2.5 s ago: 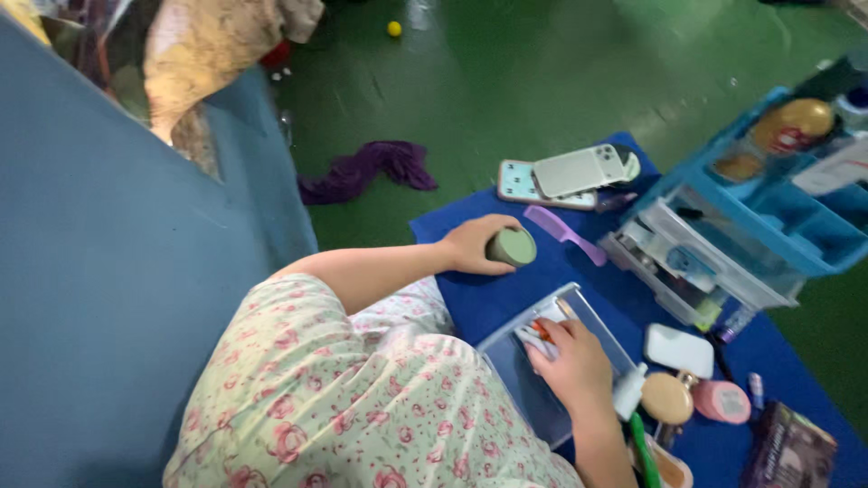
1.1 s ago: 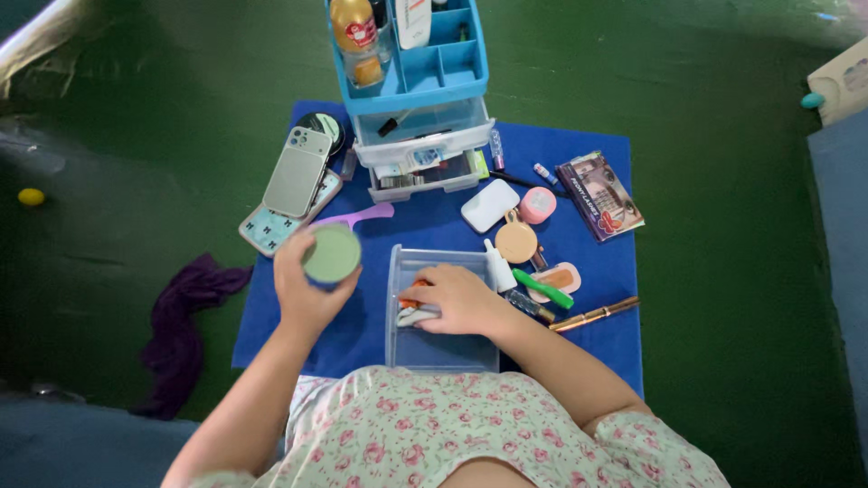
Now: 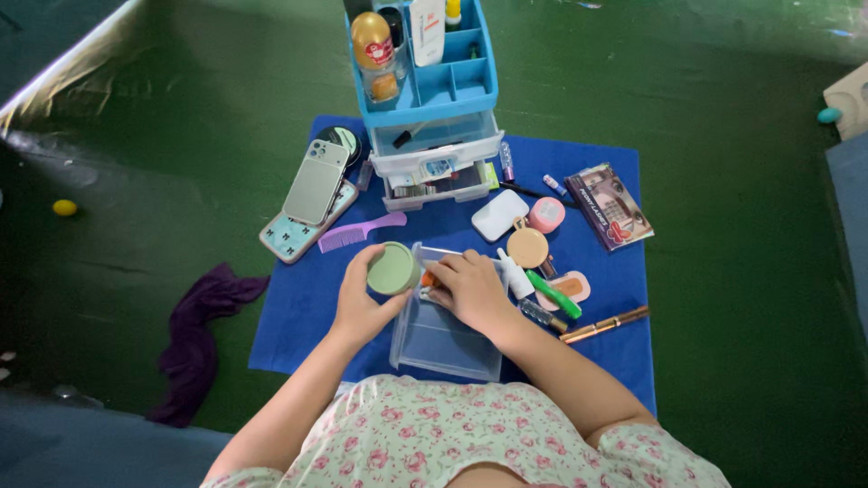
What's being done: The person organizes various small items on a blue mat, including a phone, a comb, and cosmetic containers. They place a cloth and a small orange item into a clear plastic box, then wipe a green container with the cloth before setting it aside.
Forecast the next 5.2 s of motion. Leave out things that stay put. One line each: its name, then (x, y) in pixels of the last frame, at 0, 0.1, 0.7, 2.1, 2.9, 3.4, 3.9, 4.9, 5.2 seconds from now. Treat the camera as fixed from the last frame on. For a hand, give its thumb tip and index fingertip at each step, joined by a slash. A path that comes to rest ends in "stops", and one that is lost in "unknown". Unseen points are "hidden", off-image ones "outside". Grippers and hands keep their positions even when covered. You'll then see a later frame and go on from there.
pale green round container: (392, 270) (398, 278) (429, 280) (425, 276) (448, 262) (454, 260) (451, 261) (365, 110) (388, 82)
white and orange cloth: (430, 282) (432, 284) hidden (428, 309) (428, 309) (439, 307) (434, 299) (428, 293) (430, 290)
bottle with round gold cap: (374, 57) (374, 57) (374, 57) (357, 145) (382, 255) stops
left hand: (406, 294)/(380, 248) (409, 300)/(388, 253) (420, 302)/(412, 239) (382, 163)/(332, 127) (393, 273)/(369, 234) (421, 328)/(424, 313) (425, 319)/(422, 297) (385, 139)/(350, 86) (406, 115)/(379, 79)
right hand: (431, 298)/(427, 268) (427, 300)/(427, 266) (427, 313)/(440, 245) (418, 308)/(435, 243) (435, 293)/(466, 230) (438, 288)/(472, 232) (438, 293)/(471, 231) (427, 300)/(426, 256) (428, 298)/(429, 249)

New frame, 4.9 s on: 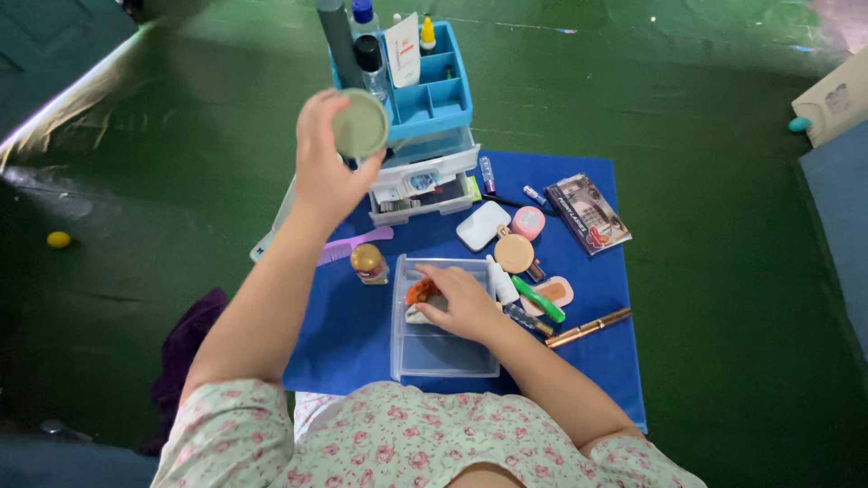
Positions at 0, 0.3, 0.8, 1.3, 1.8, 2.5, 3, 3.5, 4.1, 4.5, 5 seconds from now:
pale green round container: (357, 125) (379, 99) (402, 105) stops
white and orange cloth: (420, 302) (422, 299) (423, 303) hidden hidden (422, 304) (451, 297) stops
bottle with round gold cap: (369, 263) (369, 263) (369, 263) (369, 263) (369, 263) (369, 263) (396, 250) (399, 250) (399, 255) (397, 258) (393, 260)
long gold makeup pen: (589, 328) (589, 328) (589, 328) (589, 328) (589, 328) (589, 328) (589, 328) (608, 322) (616, 312) (619, 264) (567, 206)
left hand: (376, 152)/(342, 103) (396, 130)/(370, 96) (400, 113)/(386, 75) (490, 467)/(523, 450) outside (372, 273)/(353, 242) (397, 285)/(378, 255) (399, 283)/(384, 256) stops
right hand: (419, 310)/(418, 267) (420, 308)/(421, 259) (422, 311)/(421, 260) (403, 317)/(400, 274) (397, 316)/(393, 279) (425, 307)/(423, 279) (517, 291)/(517, 278) (624, 334)/(619, 314) (622, 328)/(627, 314) (619, 288)/(628, 279) (569, 226)/(576, 218)

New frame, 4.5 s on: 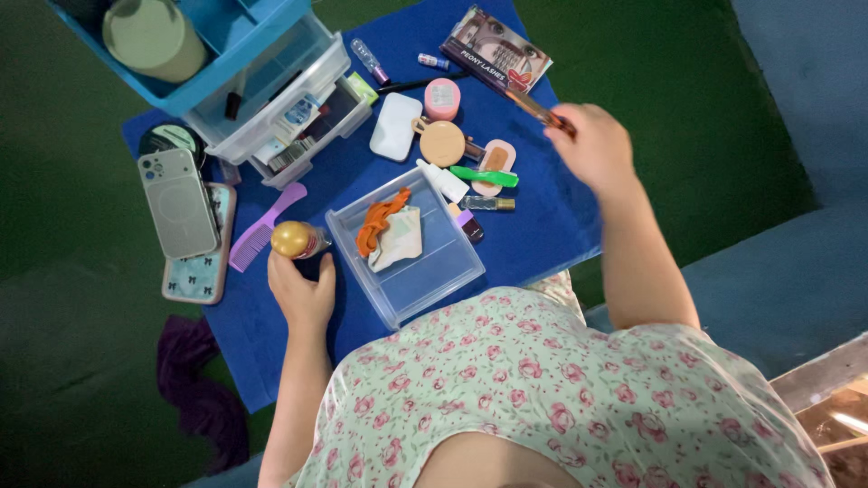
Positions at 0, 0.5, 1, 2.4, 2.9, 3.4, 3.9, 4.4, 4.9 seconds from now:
long gold makeup pen: (538, 111) (457, 65) (459, 63) (466, 64) stops
bright green tube: (484, 176) (484, 176) (484, 176) (484, 176) (481, 165) (478, 160) stops
phone in light blue patterned case: (198, 252) (198, 252) (198, 252) (198, 252) (198, 252) (209, 219) (210, 219) (208, 243) (209, 235)
left hand: (328, 255)/(291, 237) (325, 257)/(292, 240) (324, 257)/(291, 240) (323, 256)/(298, 238) (303, 269)/(265, 240) (216, 240)/(120, 230) (227, 233)/(123, 205) (222, 290)/(115, 258) (223, 275)/(122, 243)
right hand: (549, 134)/(554, 118) (471, 84)/(474, 70) (477, 88)/(475, 68) (493, 172)/(499, 135) (481, 161)/(484, 150) (480, 159)/(483, 150) stops

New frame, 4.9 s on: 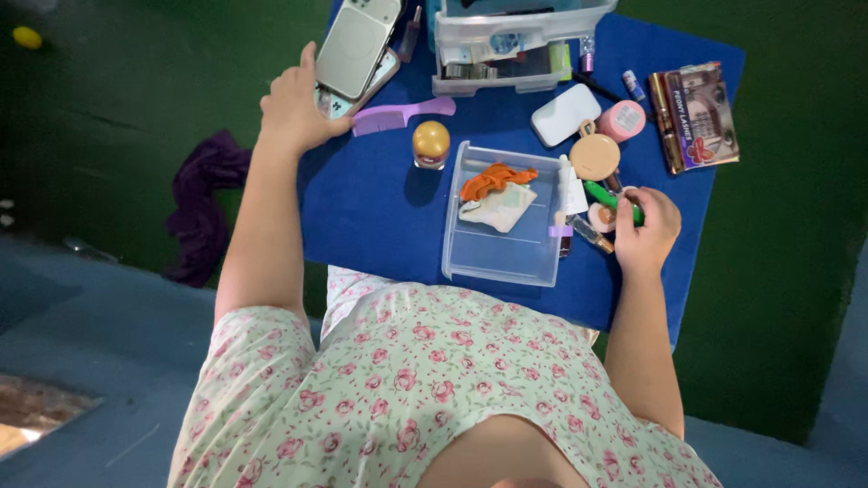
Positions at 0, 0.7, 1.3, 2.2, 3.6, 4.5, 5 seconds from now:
bright green tube: (614, 202) (609, 199) (617, 196) (626, 199) outside outside outside
silver phone: (357, 45) (375, 33) (381, 27) (386, 25) (384, 36) stops
phone in light blue patterned case: (354, 92) (343, 107) (349, 105) (358, 96) (348, 86) stops
left hand: (350, 131)/(306, 42) (378, 93)/outside (385, 86)/outside (393, 82)/outside (421, 174)/(414, 135) (421, 182)/(419, 143) (417, 181)/(414, 144)
right hand: (622, 201)/(629, 196) (621, 196)/(628, 192) (627, 195)/(636, 192) (630, 204)/(645, 192) outside (598, 223)/(653, 187) (595, 213)/(657, 178)

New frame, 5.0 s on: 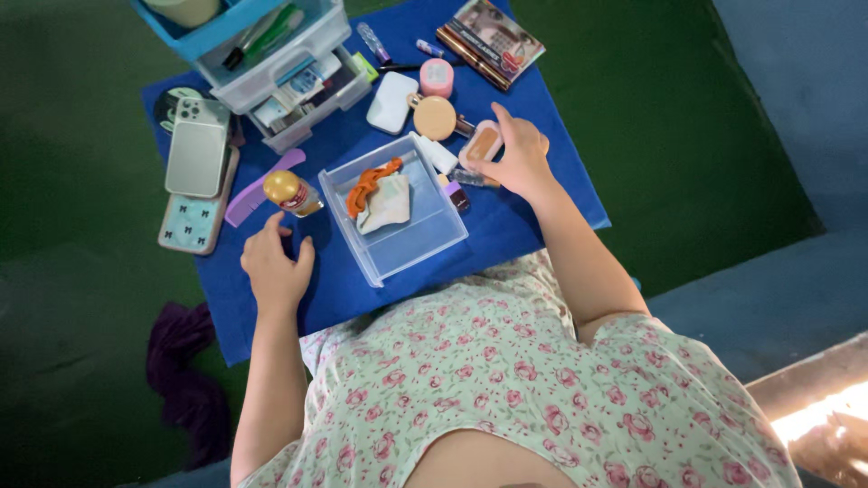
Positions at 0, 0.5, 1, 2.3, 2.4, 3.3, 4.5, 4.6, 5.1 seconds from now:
pink oval makeup case: (480, 146) (480, 152) (334, 22) hidden hidden (304, 15) stops
slim glass vial with gold cap: (473, 178) (473, 178) (473, 178) (477, 182) (474, 183) (387, 70) hidden hidden hidden
right hand: (472, 166)/(497, 106) (484, 148)/(481, 122) (361, 33)/(351, 17) (491, 204)/(495, 182) (485, 203)/(491, 187) (398, 86)/(405, 63) unknown

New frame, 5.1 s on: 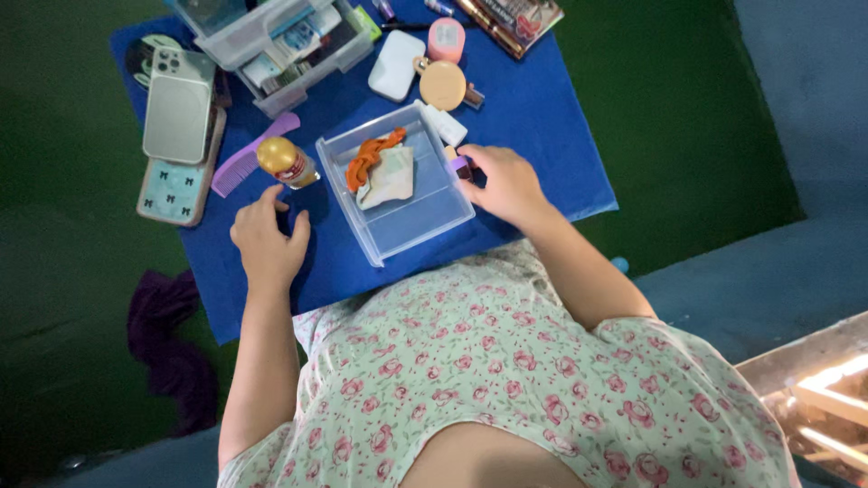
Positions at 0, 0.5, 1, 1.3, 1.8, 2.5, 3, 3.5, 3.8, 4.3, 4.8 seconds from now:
white and orange cloth: (381, 169) (381, 169) (376, 181) (384, 206) (423, 249) outside outside outside (380, 169) (368, 206) (389, 216)
clear plastic drawer box: (396, 183) (396, 183) (396, 183) (395, 184) (396, 194) outside outside outside outside stops
purple popsicle-shaped lip tint: (461, 165) (422, 95) (344, 106) stops
left hand: (304, 217)/(279, 187) (306, 220)/(282, 192) (303, 215)/(279, 187) (305, 217)/(282, 188) (304, 216)/(280, 189) (300, 218)/(278, 193) (301, 222)/(285, 200) (300, 224)/(285, 205) (308, 228)/(295, 204) (398, 109)/(390, 73) (451, 46)/(438, 10)
right hand: (462, 183)/(463, 153) (428, 118)/(429, 80) (373, 173)/(355, 143) (406, 212)/(375, 189) (435, 246)/(420, 241) outside (479, 1)/outside outside (392, 182)/(376, 164) (388, 222)/(357, 195) (386, 223)/(364, 198)

